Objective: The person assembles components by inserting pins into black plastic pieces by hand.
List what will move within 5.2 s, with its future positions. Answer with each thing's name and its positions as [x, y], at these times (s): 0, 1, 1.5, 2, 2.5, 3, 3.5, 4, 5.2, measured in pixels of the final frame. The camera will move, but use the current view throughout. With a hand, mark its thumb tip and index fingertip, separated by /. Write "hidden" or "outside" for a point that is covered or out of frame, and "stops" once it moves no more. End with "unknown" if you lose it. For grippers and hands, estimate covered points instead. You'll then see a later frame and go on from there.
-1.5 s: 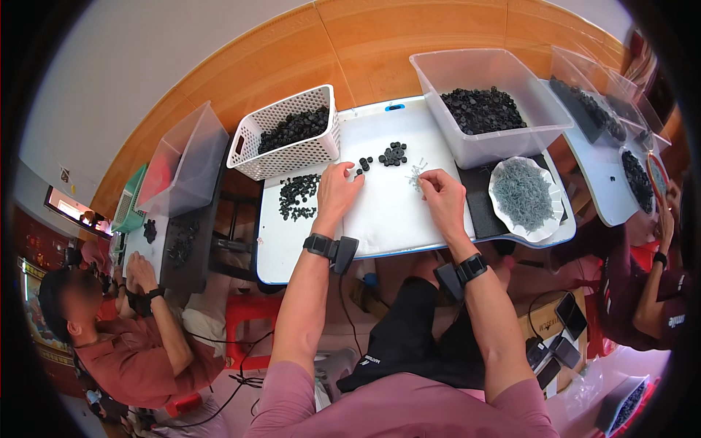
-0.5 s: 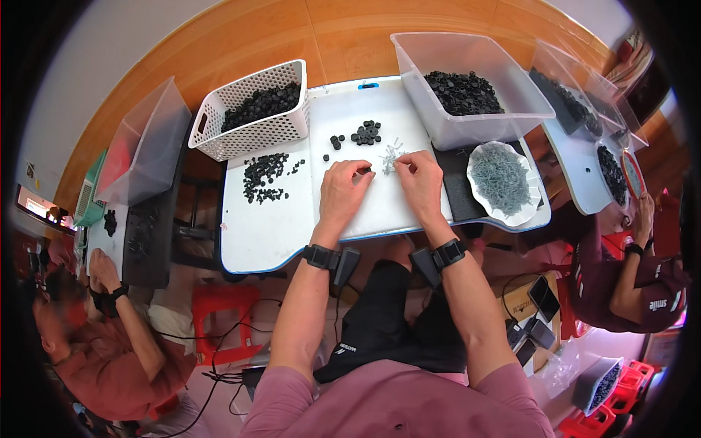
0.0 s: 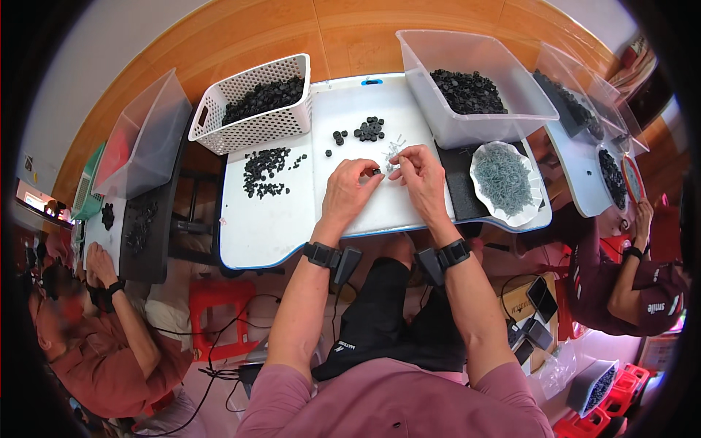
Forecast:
thin metal pin: [393, 165] [383, 170] stops
right hand: [401, 159]/[401, 156] [388, 173]/[386, 164] [387, 176]/[386, 166] [387, 175]/[385, 165] [388, 173]/[388, 164] [388, 172]/[388, 163] [387, 175]/[386, 166] stops

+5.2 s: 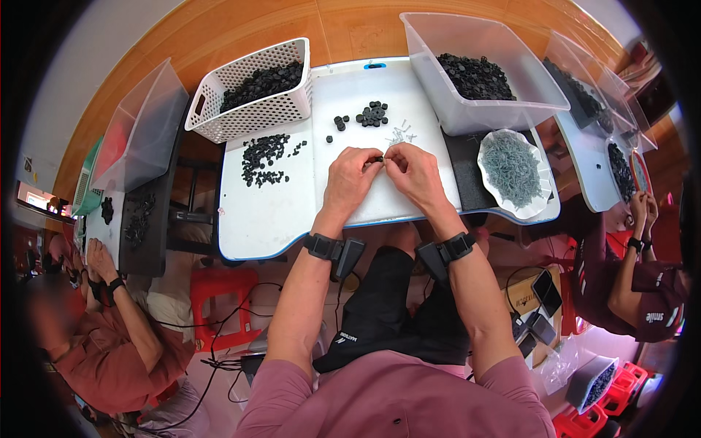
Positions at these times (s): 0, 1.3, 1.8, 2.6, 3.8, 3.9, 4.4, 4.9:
left hand: [380, 165]/[379, 153] [382, 164]/[380, 152] [383, 165]/[381, 155] [382, 165]/[380, 154] [384, 163]/[379, 152] [382, 162]/[378, 149] [384, 165]/[380, 150] [339, 130]/[329, 125]
right hand: [389, 161]/[389, 155] [390, 159]/[392, 153] [390, 159]/[392, 156] [390, 160]/[392, 156] [390, 155]/[391, 154] [391, 155]/[391, 152] [392, 159]/[386, 151] [397, 149]/[395, 144]

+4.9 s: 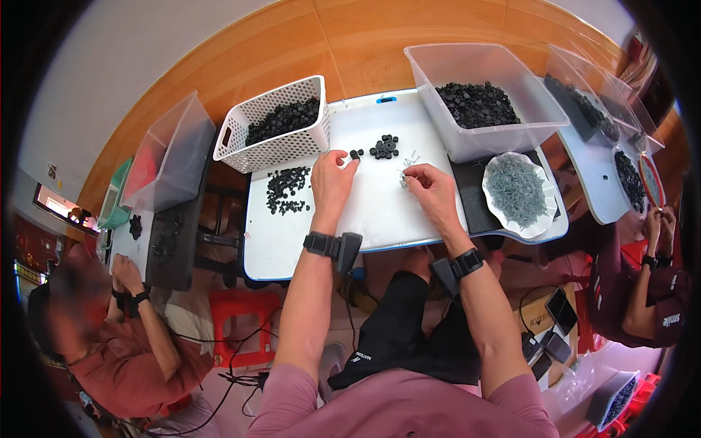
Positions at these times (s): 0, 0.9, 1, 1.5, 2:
round black plastic wheel: [355, 157] [370, 168] [385, 171] [376, 173] [389, 189]
left hand: [354, 163]/[345, 158] [370, 170]/[369, 166] [370, 172]/[369, 165] [380, 180]/[372, 169] [393, 194]/[386, 179]

